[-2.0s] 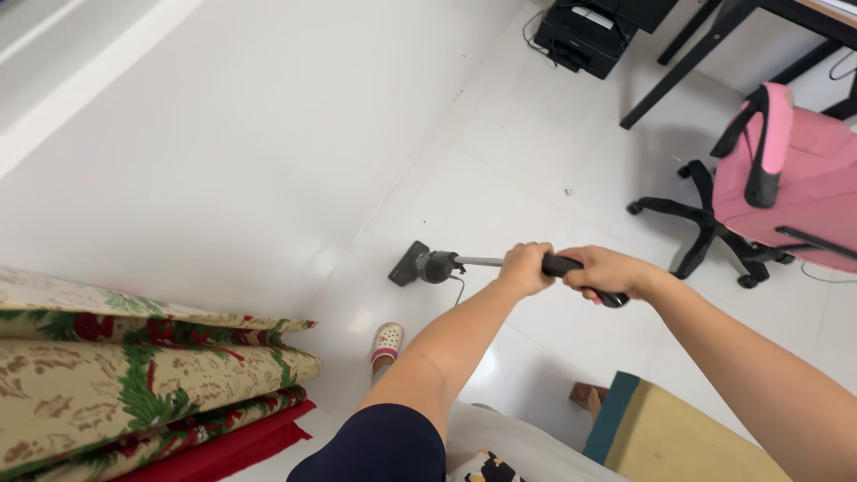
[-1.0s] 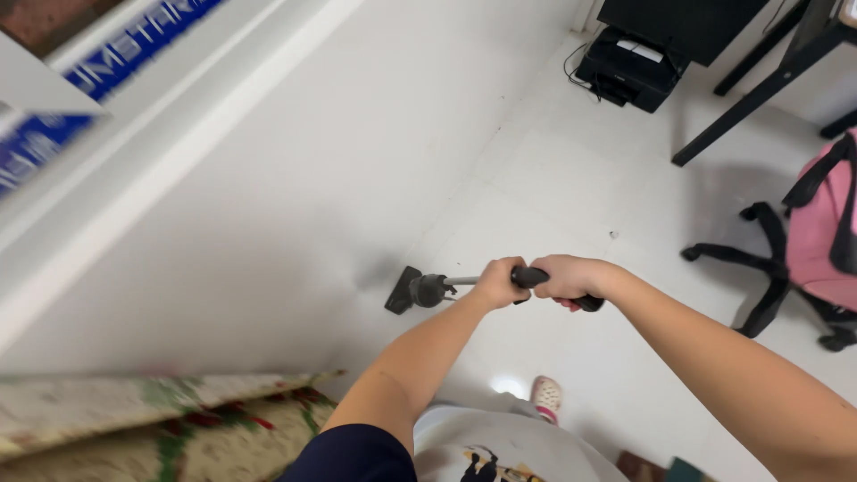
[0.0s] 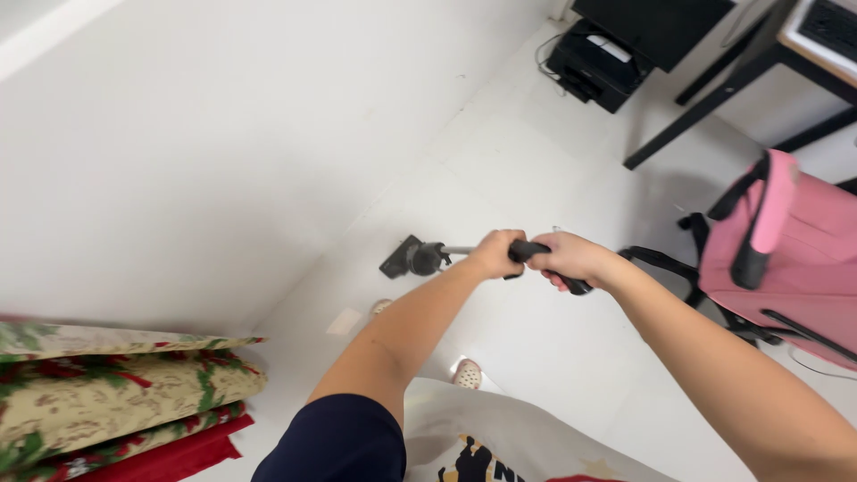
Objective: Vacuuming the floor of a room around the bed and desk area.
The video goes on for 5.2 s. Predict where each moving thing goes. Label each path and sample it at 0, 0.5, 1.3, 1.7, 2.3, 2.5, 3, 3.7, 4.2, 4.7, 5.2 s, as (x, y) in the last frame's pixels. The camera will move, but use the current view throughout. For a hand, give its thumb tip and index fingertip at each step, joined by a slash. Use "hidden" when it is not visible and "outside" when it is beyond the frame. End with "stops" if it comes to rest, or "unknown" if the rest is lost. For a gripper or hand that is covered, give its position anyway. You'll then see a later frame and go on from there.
black corded stick vacuum cleaner: (459, 250) (400, 177) (538, 256) (548, 255) (415, 152) (438, 112) (423, 138) (287, 274) (225, 312) (374, 279) (428, 222)
left hand: (522, 268)/(524, 249) (413, 200)/(412, 180) (614, 286)/(616, 266) (621, 286)/(626, 265) (478, 167)/(478, 151) (443, 138)/(443, 125) (432, 163)/(429, 151) (306, 294)/(306, 271) (325, 321)/(336, 295) (442, 330)/(459, 316) (469, 266)/(485, 247)
right hand: (530, 265)/(532, 267) (401, 182)/(407, 187) (633, 278)/(629, 277) (647, 281)/(637, 279) (479, 148)/(482, 153) (441, 109)/(443, 117) (424, 143)/(419, 147) (279, 293)/(284, 293) (299, 313)/(312, 314) (433, 322)/(438, 322) (467, 255)/(475, 259)

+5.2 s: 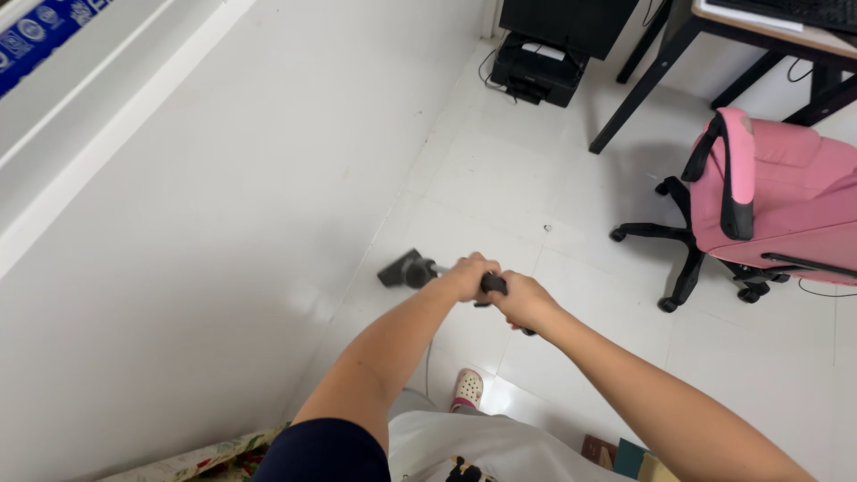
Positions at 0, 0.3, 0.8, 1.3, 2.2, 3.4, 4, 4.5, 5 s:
black corded stick vacuum cleaner: (441, 270) (435, 239) (416, 184) (407, 143) (439, 123) (439, 108) (461, 116) (482, 119) (481, 93)
left hand: (490, 300)/(499, 278) (473, 270)/(475, 249) (440, 227)/(445, 212) (411, 192)/(427, 182) (447, 141)/(455, 122) (453, 126)/(454, 142) (497, 123)/(499, 140) (506, 131)/(511, 149) (488, 124)/(499, 119)
right hand: (490, 294)/(498, 296) (476, 261)/(480, 265) (428, 207)/(435, 214) (398, 164)/(408, 171) (445, 125)/(446, 129) (431, 127)/(431, 137) (485, 142)/(481, 151) (490, 149)/(488, 158) (490, 129)/(493, 135)

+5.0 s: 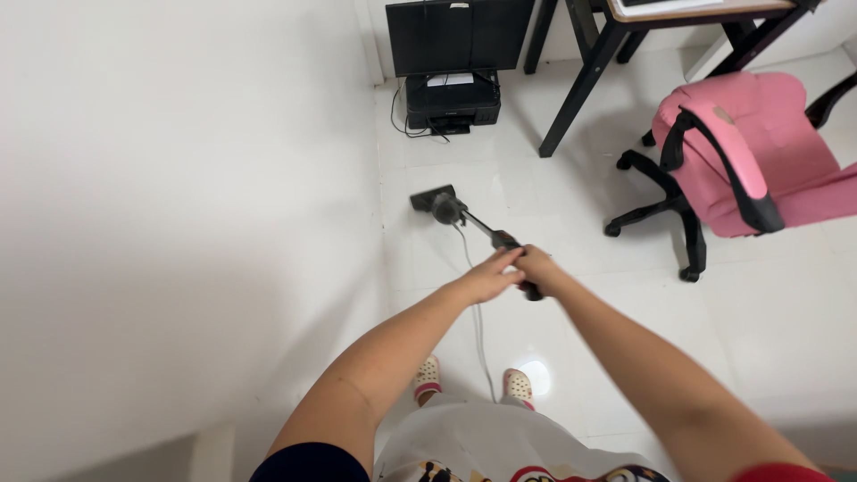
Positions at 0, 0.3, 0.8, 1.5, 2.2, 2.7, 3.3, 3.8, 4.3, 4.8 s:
black corded stick vacuum cleaner: (479, 225) (532, 270) (606, 327) (585, 258) (670, 308) (666, 281) (751, 380) (635, 271) (632, 278) (746, 436)
left hand: (523, 274)/(517, 247) (556, 333)/(558, 281) (632, 415)/(626, 357) (593, 330)/(612, 282) (679, 385)/(713, 345) (681, 359)/(701, 314) (772, 462)/(835, 422) (651, 349)/(675, 302) (624, 343)/(666, 304) outside/(787, 465)
right hand: (509, 258)/(511, 260) (596, 296)/(601, 306) (669, 390)/(668, 381) (610, 304)/(611, 309) (711, 371)/(704, 367) (701, 339)/(693, 340) outside/(841, 459) (659, 321)/(657, 321) (666, 330)/(665, 326) outside

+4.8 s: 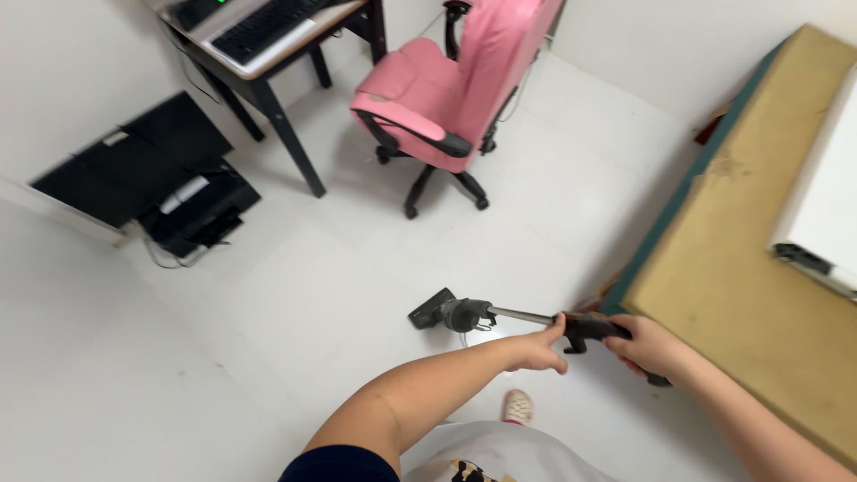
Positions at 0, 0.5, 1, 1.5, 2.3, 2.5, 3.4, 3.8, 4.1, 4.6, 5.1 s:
black corded stick vacuum cleaner: (522, 316) (574, 295) (475, 229) (578, 249) (544, 198) (563, 209) (549, 239) (404, 231) (325, 219) (260, 193) (231, 158)
left hand: (567, 371)/(561, 310) (625, 349)/(602, 296) (512, 281)/(505, 233) (624, 296)/(638, 253) (576, 253)/(573, 210) (600, 267)/(613, 218) (614, 247)/(611, 230) (456, 243)/(455, 227) (369, 239)/(359, 207) (292, 224)/(278, 193) (264, 181)/(248, 157)
right hand: (606, 342)/(603, 342) (662, 326)/(649, 319) (518, 254)/(517, 252) (660, 271)/(661, 274) (575, 227)/(575, 227) (608, 237)/(607, 234) (636, 242)/(625, 242) (460, 235)/(457, 234) (364, 231)/(366, 230) (281, 212)/(285, 216) (256, 173)/(259, 176)

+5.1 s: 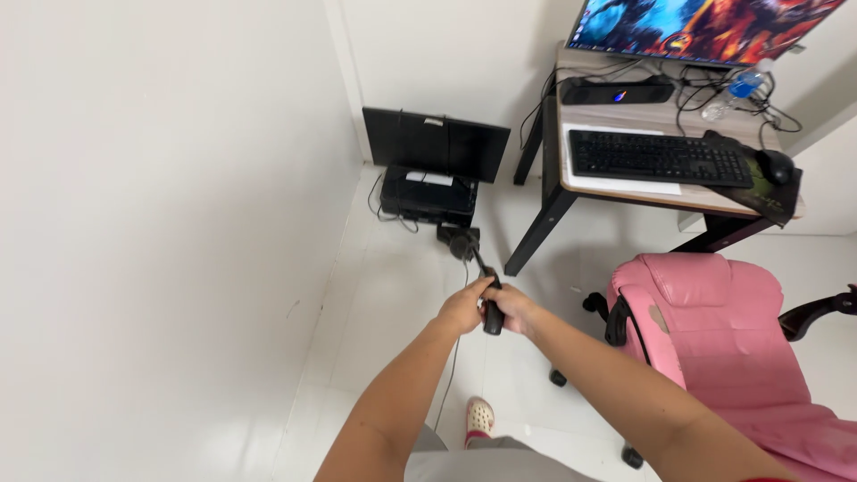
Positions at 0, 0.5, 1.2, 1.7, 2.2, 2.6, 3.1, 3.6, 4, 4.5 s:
black corded stick vacuum cleaner: (478, 260) (442, 289) (376, 240) (365, 264) (332, 272) (324, 238) (315, 283) (279, 281) (283, 247) (306, 218)
left hand: (479, 307)/(490, 275) (467, 340)/(483, 298) (376, 283)/(395, 250) (374, 317)/(389, 286) (359, 309)/(370, 290) (316, 287)/(337, 255) (350, 321)/(360, 300) (318, 320)/(326, 299) (296, 286)/(313, 271) (301, 238)/(315, 236)
right hand: (480, 290)/(480, 292) (473, 316)/(477, 320) (379, 265)/(383, 269) (374, 298)/(380, 302) (341, 306)/(347, 309) (323, 267)/(330, 268) (336, 308)/(342, 313) (297, 313)/(305, 315) (274, 283)/(280, 287) (299, 245)/(302, 248)

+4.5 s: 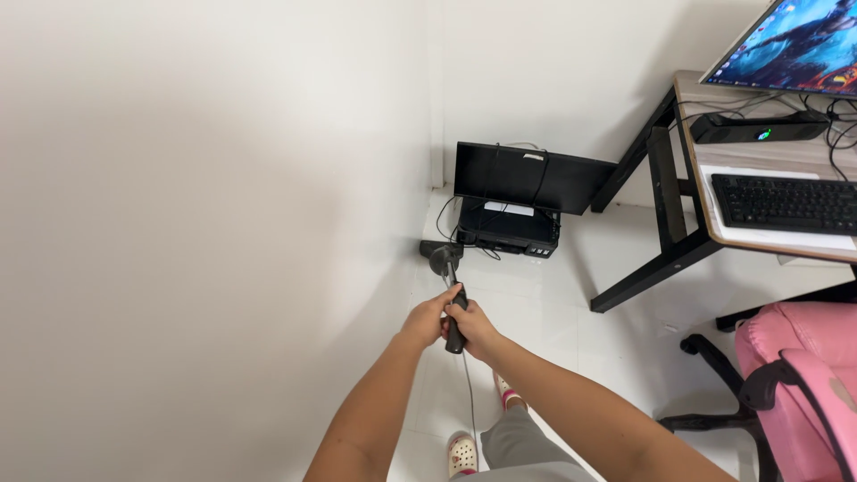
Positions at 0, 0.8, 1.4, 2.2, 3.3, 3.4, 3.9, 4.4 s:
black corded stick vacuum cleaner: (453, 276) (583, 326) (663, 293) (678, 236) (662, 211) (650, 203) (649, 212) (655, 193)
left hand: (451, 299)/(458, 294) (590, 394)/(621, 346) (654, 356)/(682, 317) (658, 288)/(690, 260) (659, 265)/(692, 240) (649, 258)/(680, 233) (614, 245)/(654, 237) (617, 220)/(650, 207)
right hand: (447, 306)/(449, 309) (621, 377)/(620, 373) (673, 336)/(671, 344) (680, 275)/(680, 282) (696, 250)/(694, 257) (670, 242)/(667, 249) (640, 241)/(637, 248) (638, 213)/(632, 218)

